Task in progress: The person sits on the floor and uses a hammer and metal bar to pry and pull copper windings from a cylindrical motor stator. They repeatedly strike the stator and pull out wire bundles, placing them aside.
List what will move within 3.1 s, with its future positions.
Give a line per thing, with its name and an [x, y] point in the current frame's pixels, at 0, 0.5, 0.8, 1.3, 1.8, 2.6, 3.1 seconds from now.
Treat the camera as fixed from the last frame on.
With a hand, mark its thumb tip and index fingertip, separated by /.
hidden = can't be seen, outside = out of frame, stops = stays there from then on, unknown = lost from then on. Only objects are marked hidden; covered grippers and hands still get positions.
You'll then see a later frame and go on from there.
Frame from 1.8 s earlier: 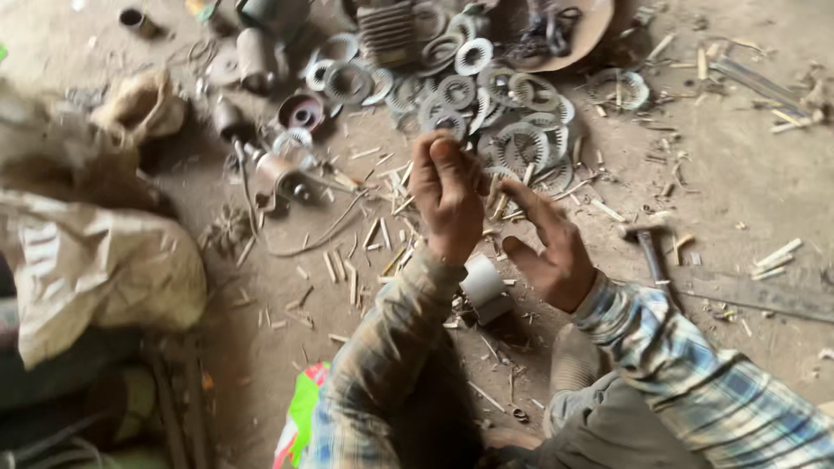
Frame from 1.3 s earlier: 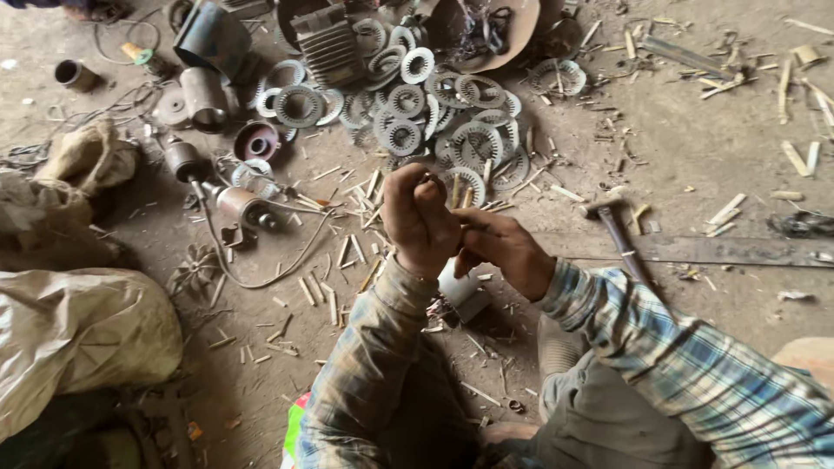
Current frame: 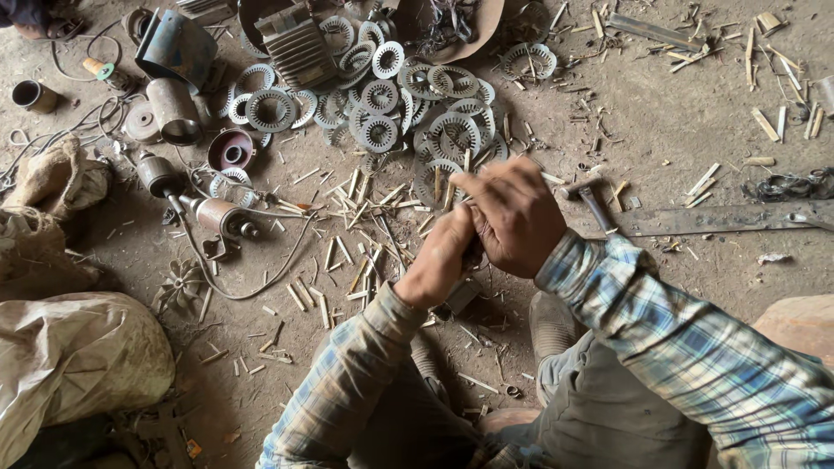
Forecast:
small copper wire bundle: [473, 248] [486, 242] [482, 235] [476, 219] [477, 208] [606, 182] outside
left hand: [464, 208]/[491, 218] [473, 260]/[465, 249] [476, 251]/[475, 241] [475, 225]/[468, 237] [485, 213]/[462, 213] [518, 236]/[493, 171] [472, 233]/[460, 180]
right hand: [466, 212]/[460, 180] [498, 239]/[465, 211] [483, 242]/[469, 203] [478, 229]/[483, 224] [484, 207]/[492, 212] [596, 174]/[593, 186] outside

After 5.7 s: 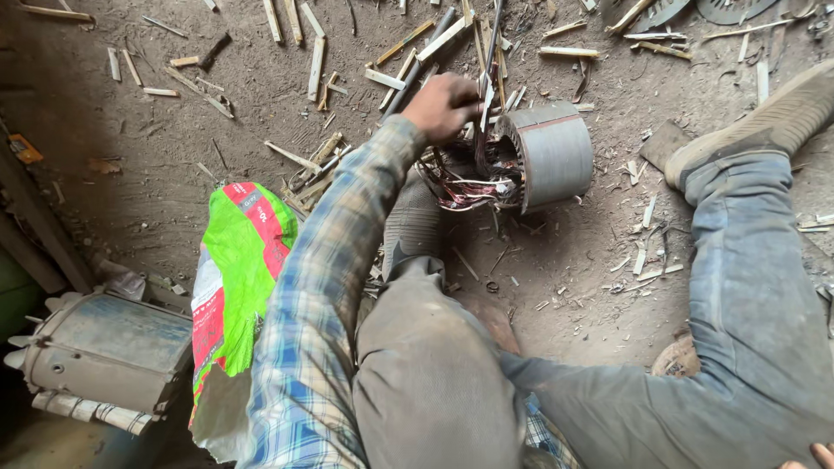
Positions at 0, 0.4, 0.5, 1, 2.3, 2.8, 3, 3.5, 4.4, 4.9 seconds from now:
cylindrical motor stator: [547, 158] [547, 158] [547, 158] [547, 158] [547, 158] [550, 145] [548, 145] [544, 157] [531, 159] [512, 143]
thin metal bar: [495, 33] [495, 33] [495, 33] outside [557, 179] [557, 156] [578, 150] [575, 169] [565, 209] [549, 193]
left hand: [493, 108]/[497, 104] [460, 130]/[444, 122] [492, 88]/[472, 76] [457, 22]/[448, 26] [495, 168]/[508, 159] [513, 102]/[513, 110] [503, 108]/[496, 116] [517, 140]/[502, 145] [502, 190]/[492, 121] [474, 184]/[447, 177]

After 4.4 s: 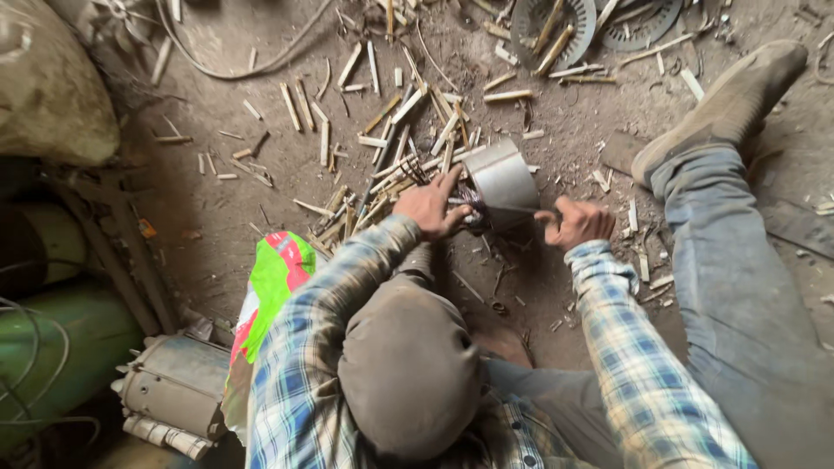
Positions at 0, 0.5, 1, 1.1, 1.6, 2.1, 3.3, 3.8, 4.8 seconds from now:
cylindrical motor stator: [499, 184] [486, 176] [481, 171] [482, 175] [493, 154] [499, 179] [497, 182] [494, 172] [494, 174]
thin metal bar: [519, 211] [493, 197] [505, 197] [506, 200] [509, 204] [512, 208] [506, 210] [492, 198] [488, 205]
left hand: [471, 208]/[455, 157] [451, 209]/[431, 208] [434, 215]/[433, 209] [440, 213]/[437, 209] [507, 210]/[509, 201] [462, 222]/[484, 221] [458, 194]/[444, 180] [462, 164]/[426, 179] [430, 180]/[464, 168]
right hand: [525, 195]/[559, 212] [515, 199]/[536, 195] [519, 196]/[535, 198] [517, 196]/[534, 205] [525, 199]/[539, 200] [515, 202]/[540, 212] [517, 202]/[537, 198] [505, 195]/[532, 182] [505, 203]/[533, 186]

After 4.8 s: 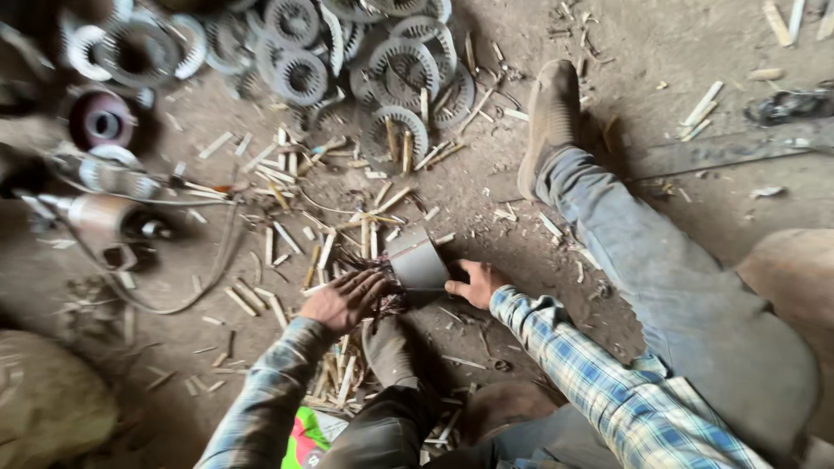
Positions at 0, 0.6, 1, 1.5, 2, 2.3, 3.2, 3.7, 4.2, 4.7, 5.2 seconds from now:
cylindrical motor stator: [417, 264] [423, 265] [422, 267] [415, 271] [417, 290] [417, 290] [414, 273] [410, 261] [417, 271] [399, 263] [429, 304]
hammer: hidden hidden hidden hidden hidden [583, 171] [583, 171] [583, 171] [580, 157] [566, 157] [526, 261]
thin metal bar: [427, 290] [436, 293] [433, 293] [430, 298] [426, 304] [408, 323] [436, 313] [425, 298] [404, 279] [417, 277] hidden
left hand: [368, 300]/[389, 275] [380, 302]/[398, 282] [400, 304]/[399, 293] [400, 309]/[390, 271] [271, 417]/[261, 403] outside [437, 304]/[423, 269] [425, 272]/[414, 257] [421, 259]/[403, 236] [437, 272]/[434, 248] [431, 246]/[429, 248]
right hand: [437, 283]/[456, 254] [436, 284]/[463, 259] [436, 284]/[463, 260] [428, 283]/[454, 252] [444, 318]/[432, 295] [423, 330]/[408, 306] [436, 275]/[444, 238] [423, 257]/[430, 203] [565, 207]/[608, 175] [567, 200]/[580, 189] [496, 291]/[508, 285]

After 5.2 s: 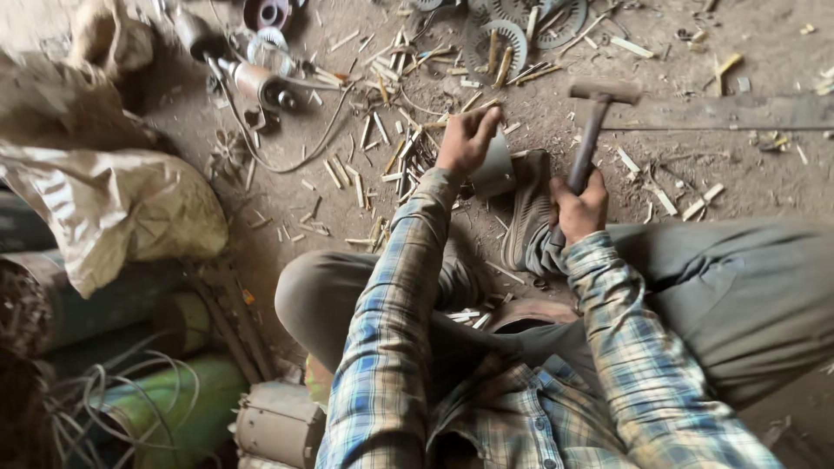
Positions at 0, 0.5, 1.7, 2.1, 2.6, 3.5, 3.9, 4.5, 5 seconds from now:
cylindrical motor stator: [490, 164] [499, 161] [497, 163] [493, 154] [495, 156] [483, 146] [473, 164] stops
hammer: [590, 134] [494, 179] [496, 177] [629, 147] [486, 152] [567, 129] [400, 270] [573, 116] [684, 70]
thin metal bar: hidden hidden hidden hidden hidden hidden hidden [384, 153] [344, 264]
copper winding bundle with insulation strips: hidden hidden hidden hidden hidden hidden hidden [428, 174] [462, 201]
left hand: [505, 101]/[502, 118] [494, 98]/[487, 132] [498, 125]/[491, 146] [497, 126]/[483, 149] [497, 136]/[488, 152] [484, 118]/[473, 145] [430, 124]/[427, 148] [322, 114]/[358, 136] [159, 283]/[256, 258]
right hand: [554, 167]/[568, 166] [489, 208]/[502, 187] [483, 201]/[495, 152] [580, 163]/[618, 139] [485, 171]/[489, 150] [524, 150]/[543, 134] [404, 271]/[390, 233] [538, 147]/[559, 105] [479, 205]/[458, 180]

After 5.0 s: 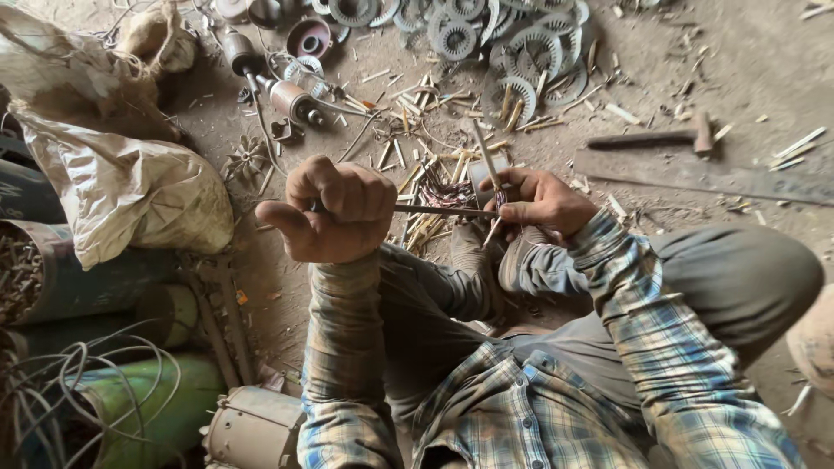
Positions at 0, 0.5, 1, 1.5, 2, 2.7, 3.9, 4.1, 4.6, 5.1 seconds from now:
thin metal bar: [424, 208] [404, 203] [394, 200] [387, 199] stops
copper winding bundle with insulation strips: [496, 195] [571, 145] [540, 161] [507, 145] [502, 155] [501, 154] [503, 158] [514, 142] [522, 135] [525, 129]
left hand: [257, 211]/[331, 210] [245, 169]/[253, 154] [431, 163]/[423, 141] [523, 180]/[494, 117] [467, 153]/[472, 154] [475, 163]/[475, 168] [496, 192]/[493, 199] [504, 190]/[491, 200] [505, 185]/[510, 206] [510, 170]/[507, 160]
right hand: [501, 211]/[481, 191] [559, 173]/[551, 140] [531, 146]/[529, 142] [510, 134]/[505, 135] [509, 129]/[504, 132] [502, 156]/[491, 138] [494, 158]/[497, 160] [505, 139]/[511, 144] [515, 128]/[520, 133] [516, 124]/[524, 127]

